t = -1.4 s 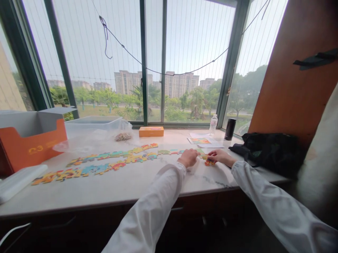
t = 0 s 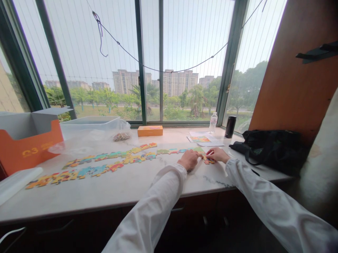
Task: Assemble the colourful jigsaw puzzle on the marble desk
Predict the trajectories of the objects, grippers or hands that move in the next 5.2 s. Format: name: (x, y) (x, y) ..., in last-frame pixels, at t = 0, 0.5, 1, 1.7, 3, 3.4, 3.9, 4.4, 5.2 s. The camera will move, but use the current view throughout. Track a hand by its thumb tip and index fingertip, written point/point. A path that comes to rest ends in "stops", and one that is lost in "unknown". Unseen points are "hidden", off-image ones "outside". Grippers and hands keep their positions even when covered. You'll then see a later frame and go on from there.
orange corner jigsaw piece: (153, 145) (153, 145) (153, 145) (153, 145) (153, 148) (153, 147) (153, 145) (155, 138) (218, 181)
left hand: (195, 159)/(203, 158) (197, 159)/(203, 159) (197, 158)/(200, 159) (196, 158)/(200, 158) (152, 150)/(150, 149) (152, 150)/(151, 148) (152, 149)/(150, 143) (155, 144)/(153, 136) (222, 193)/(215, 177)
right hand: (206, 159)/(207, 157) (203, 158)/(206, 155) (206, 160)/(205, 154) (204, 157)/(201, 153) (152, 149)/(153, 148) (153, 150)/(155, 147) (154, 144)/(156, 142) (156, 137)/(159, 135) (220, 176)/(219, 173)

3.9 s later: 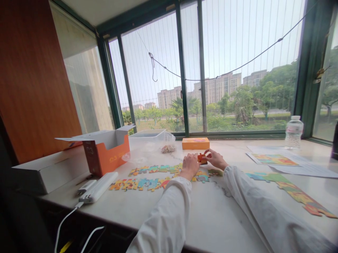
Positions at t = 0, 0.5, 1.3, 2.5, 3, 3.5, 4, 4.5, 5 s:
orange corner jigsaw piece: (202, 159) (205, 152) outside outside outside outside outside outside outside
left hand: (201, 164)/(198, 156) (206, 159)/(203, 149) outside outside/(328, 221) outside/(330, 225) outside/(329, 225) outside/(316, 214) outside/(318, 214) outside/(317, 212)
right hand: (203, 158)/(204, 155) (207, 150)/(209, 148) outside outside/(330, 212) outside/(332, 216) outside/(323, 212) outside/(317, 211) (336, 216)/(316, 212) outside/(320, 210)

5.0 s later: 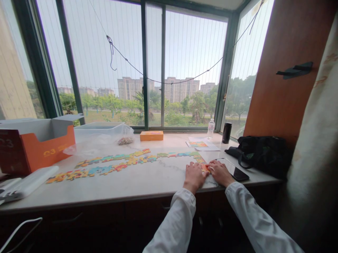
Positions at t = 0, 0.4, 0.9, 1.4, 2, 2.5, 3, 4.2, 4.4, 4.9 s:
left hand: (209, 172)/(203, 167) (209, 172)/(202, 169) (209, 172)/(201, 170) (209, 172)/(201, 171) (210, 176)/(201, 173) (210, 176)/(201, 173) (208, 170)/(200, 170) (145, 155)/(143, 151) (145, 155)/(143, 151) (145, 156)/(145, 149)
right hand: (209, 167)/(206, 167) (210, 167)/(206, 167) (213, 169)/(207, 166) (212, 169)/(207, 167) (212, 169)/(208, 168) (213, 169)/(208, 169) (214, 168)/(209, 165) (156, 152)/(155, 152) (150, 151)/(152, 151) (151, 153)/(149, 151)

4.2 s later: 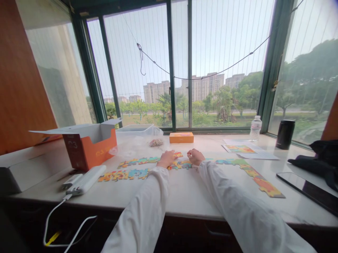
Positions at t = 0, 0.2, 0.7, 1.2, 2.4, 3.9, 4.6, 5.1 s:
orange and yellow jigsaw piece: (178, 155) (178, 155) (178, 156) (178, 153) (238, 176) (263, 189) (260, 189) (257, 190)
left hand: (177, 157)/(175, 153) (177, 157)/(175, 152) (177, 158)/(176, 151) (179, 158)/(175, 148) (233, 183)/(235, 170) (262, 192)/(258, 187) (182, 160)/(181, 155) (171, 161)/(166, 157)
right hand: (189, 155)/(188, 155) (183, 154)/(183, 153) (182, 155)/(180, 153) (182, 152)/(181, 150) (258, 174)/(252, 172) (270, 190)/(264, 189) (227, 175)/(224, 175) (181, 157)/(179, 159)

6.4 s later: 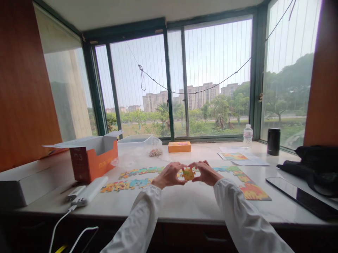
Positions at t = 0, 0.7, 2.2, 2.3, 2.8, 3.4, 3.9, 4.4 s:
yellow jigsaw piece: (188, 174) (238, 191) (235, 190) (235, 191) (234, 191) (234, 192) stops
left hand: (186, 182)/(189, 168) (236, 200)/(236, 190) (234, 198)/(233, 187) (234, 198)/(232, 187) (234, 199)/(229, 186) (235, 201)/(229, 186) (195, 176)/(194, 170) (161, 169)/(162, 164)
right hand: (192, 182)/(189, 168) (250, 196)/(244, 190) (248, 196)/(243, 194) (248, 197)/(243, 194) (248, 198)/(244, 199) (242, 192)/(241, 196) (217, 182)/(217, 188) (173, 169)/(173, 172)

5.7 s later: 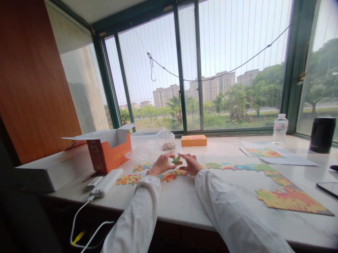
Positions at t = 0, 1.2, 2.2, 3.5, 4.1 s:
green and yellow jigsaw piece: (177, 161) (180, 162) (179, 160) (256, 195) (257, 194)
left hand: (176, 166)/(176, 152) (180, 168)/(178, 153) (180, 166)/(177, 153) (255, 204)/(253, 190) (256, 200)/(255, 191)
right hand: (180, 169)/(177, 154) (182, 167)/(182, 153) (181, 165)/(182, 155) (267, 199)/(261, 187) (268, 201)/(263, 196)

